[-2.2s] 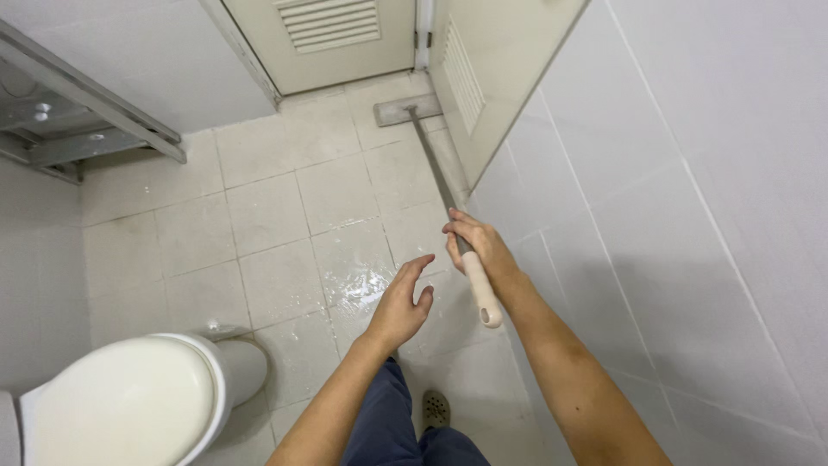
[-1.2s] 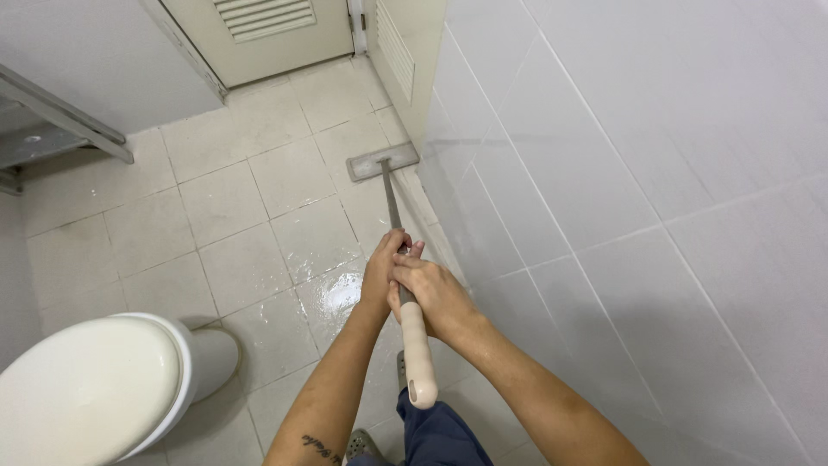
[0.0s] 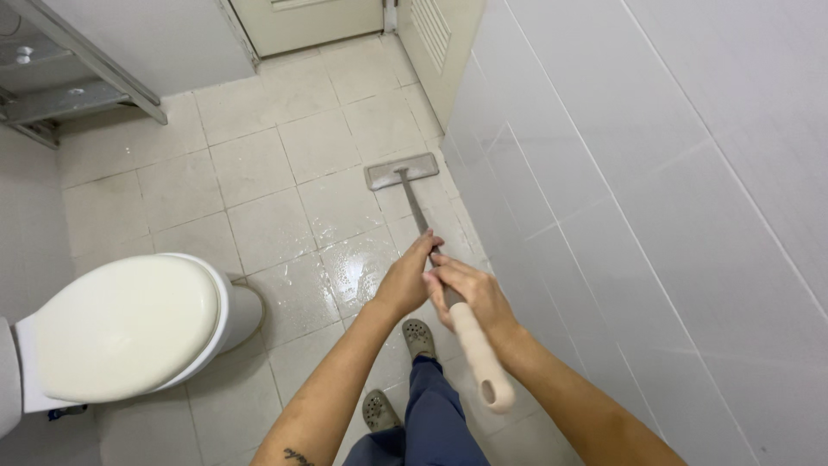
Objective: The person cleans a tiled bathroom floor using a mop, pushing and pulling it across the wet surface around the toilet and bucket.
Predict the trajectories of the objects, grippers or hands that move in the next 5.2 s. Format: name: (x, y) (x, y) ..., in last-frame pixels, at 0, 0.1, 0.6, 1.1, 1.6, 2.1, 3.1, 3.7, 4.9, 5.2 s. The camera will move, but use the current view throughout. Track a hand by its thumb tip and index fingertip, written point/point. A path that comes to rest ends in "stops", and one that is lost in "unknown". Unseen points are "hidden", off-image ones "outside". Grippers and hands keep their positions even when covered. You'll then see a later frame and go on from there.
flat mop with grey pole and beige grip: (423, 225) (436, 214) (474, 126) (454, 144) (453, 227) (462, 256) (392, 109) (391, 188) (391, 168) (369, 124)
left hand: (442, 267)/(440, 236) (439, 271)/(433, 226) (409, 217)/(403, 193) (396, 235)/(392, 215) (377, 303)/(377, 279) (359, 324)/(361, 298) (319, 219)/(318, 200) (318, 290)/(319, 267) (314, 272)/(316, 250) (316, 236)/(312, 215)
right hand: (429, 278)/(431, 274) (447, 250)/(444, 246) (492, 136)/(484, 144) (462, 171)/(458, 172) (468, 263)/(464, 260) (484, 274)/(478, 272) (402, 122)/(399, 126) (404, 211)/(399, 213) (413, 174)/(409, 183) (383, 133)/(381, 137)

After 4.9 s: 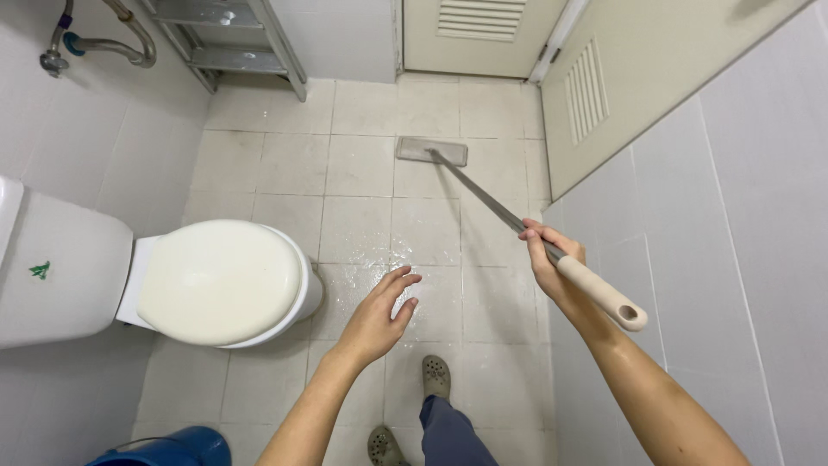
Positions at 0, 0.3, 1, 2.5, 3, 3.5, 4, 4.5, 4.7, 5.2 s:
flat mop with grey pole and beige grip: (510, 219) (495, 168) (471, 234) (422, 165) (394, 139) (354, 202) (301, 297) (293, 360) (289, 421) outside
left hand: (415, 301)/(419, 279) (425, 267)/(425, 244) (410, 327)/(412, 300) (337, 269)/(341, 246) (338, 246)/(342, 227) (311, 281)/(317, 262) (305, 343)/(303, 301) (331, 396)/(331, 366) (344, 440)/(331, 420) outside
right hand: (531, 232)/(522, 238) (507, 180)/(502, 183) (480, 257)/(473, 255) (438, 171)/(430, 175) (403, 156)/(398, 156) (359, 226)/(355, 226) (303, 332)/(300, 326) (289, 445)/(287, 438) outside outside

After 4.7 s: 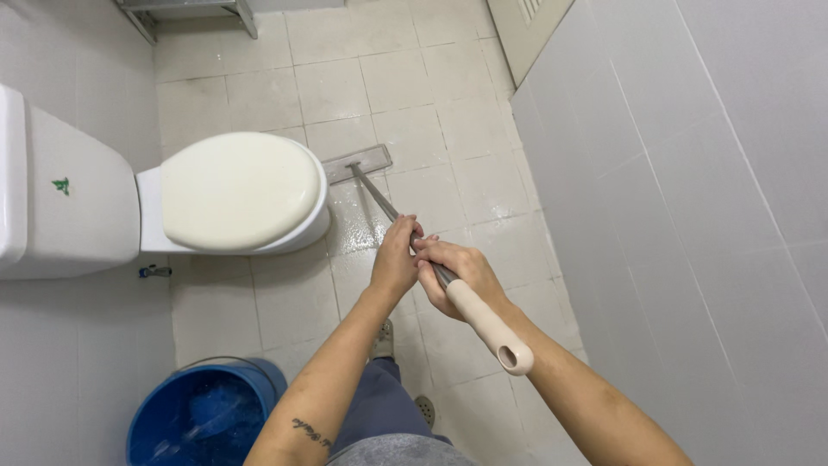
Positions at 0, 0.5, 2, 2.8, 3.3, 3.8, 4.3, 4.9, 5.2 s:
flat mop with grey pole and beige grip: (391, 212) (427, 301) (399, 183) (487, 307) (460, 201) (439, 131) (452, 189) (526, 313) (532, 308)
left hand: (434, 238)/(418, 226) (474, 304)/(454, 318) (391, 237)/(380, 202) (510, 351)/(514, 325) (473, 254)/(475, 224) (397, 194)/(389, 170) (414, 241)/(408, 215) (506, 346)/(511, 305) (513, 341)/(525, 304)
right hand: (423, 265)/(419, 262) (469, 360)/(464, 361) (392, 214)/(398, 219) (505, 368)/(511, 378) (466, 254)/(475, 266) (437, 160)/(435, 159) (448, 225)/(448, 225) (532, 366)/(529, 370) (539, 364)/(536, 367)

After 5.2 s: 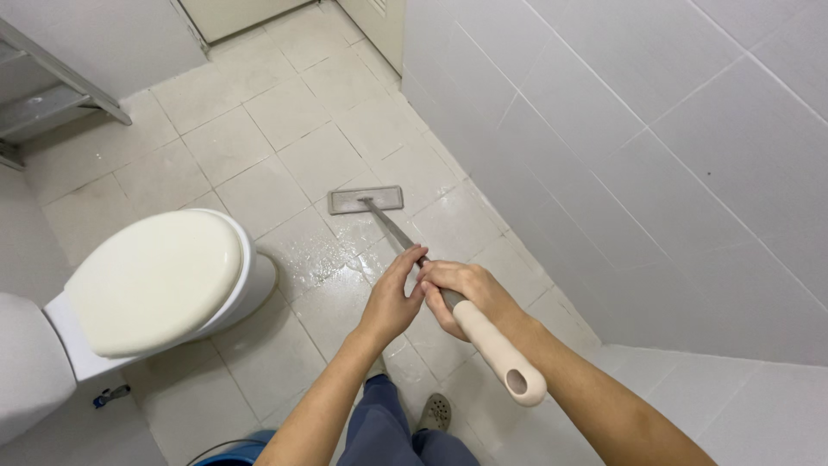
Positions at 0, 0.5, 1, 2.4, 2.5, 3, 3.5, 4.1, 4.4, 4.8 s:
flat mop with grey pole and beige grip: (406, 242) (361, 153) (338, 113) (422, 230) (416, 206) (403, 104) (408, 104) (445, 221) (459, 268) (418, 181)
left hand: (425, 284)/(424, 248) (355, 222)/(343, 191) (318, 207)/(311, 183) (428, 279)/(425, 239) (418, 259)/(415, 222) (347, 168)/(344, 141) (356, 180)/(355, 153) (444, 263)/(437, 219) (471, 290)/(471, 260) (452, 227)/(446, 225)
right hand: (427, 287)/(427, 291) (367, 186)/(366, 186) (336, 143)/(336, 143) (426, 261)/(425, 257) (419, 231)/(418, 232) (406, 116)/(406, 117) (413, 113)/(413, 115) (452, 240)/(449, 239) (461, 282)/(459, 301) (414, 211)/(422, 238)

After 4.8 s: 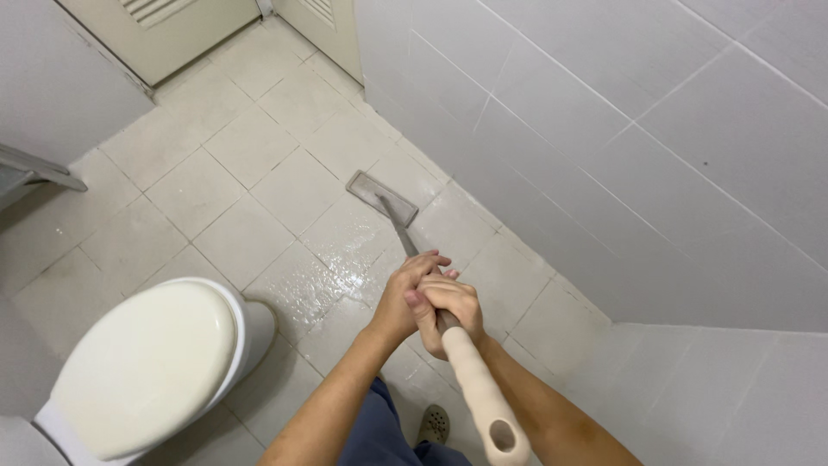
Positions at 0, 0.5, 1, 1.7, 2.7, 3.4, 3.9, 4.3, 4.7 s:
flat mop with grey pole and beige grip: (409, 246) (345, 131) (344, 132) (431, 341) (410, 223) (417, 224) (476, 406) outside (482, 436)
left hand: (453, 284)/(445, 280) (373, 167)/(361, 178) (369, 169)/(359, 177) (461, 357)/(447, 371) (431, 245)/(422, 261) (440, 257)/(427, 263) (501, 418)/(484, 427) outside (506, 452)/(481, 463)
right hand: (412, 291)/(426, 314) (309, 161)/(324, 183) (309, 161)/(322, 184) (417, 405)/(428, 437) (383, 271)/(400, 296) (389, 267)/(402, 292) outside outside outside

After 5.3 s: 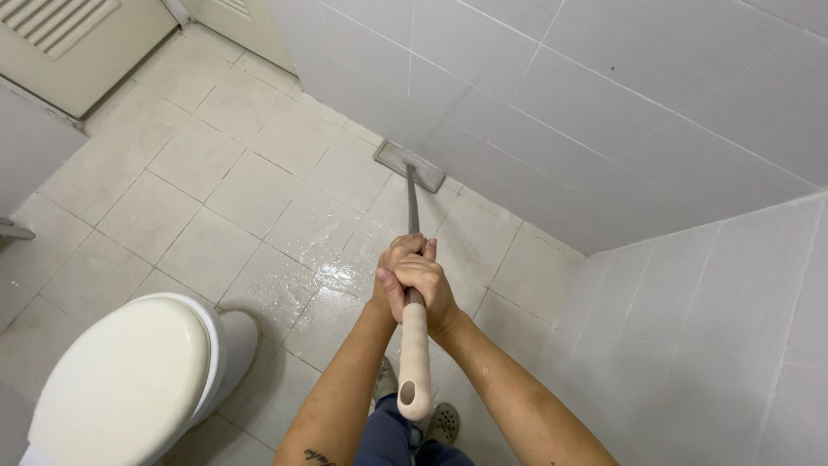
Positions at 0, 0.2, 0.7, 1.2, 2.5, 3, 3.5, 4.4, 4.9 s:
flat mop with grey pole and beige grip: (414, 227) (424, 235) (476, 343) (502, 398) (503, 324) (515, 398) (433, 339) (311, 262) (388, 351)
left hand: (436, 242)/(424, 249) (445, 253)/(433, 253) (493, 363)/(477, 353) (463, 394)/(486, 406) (528, 337)/(513, 351) (558, 408)/(539, 414) (502, 346)/(488, 346) (357, 269)/(347, 279) (439, 351)/(431, 356)
right hand: (384, 269)/(402, 295) (398, 279)/(417, 306) (442, 397)/(459, 429) outside (511, 376)/(518, 402) (585, 457)/outside (543, 357)/(521, 396) (326, 299)/(339, 313) (434, 371)/(428, 392)

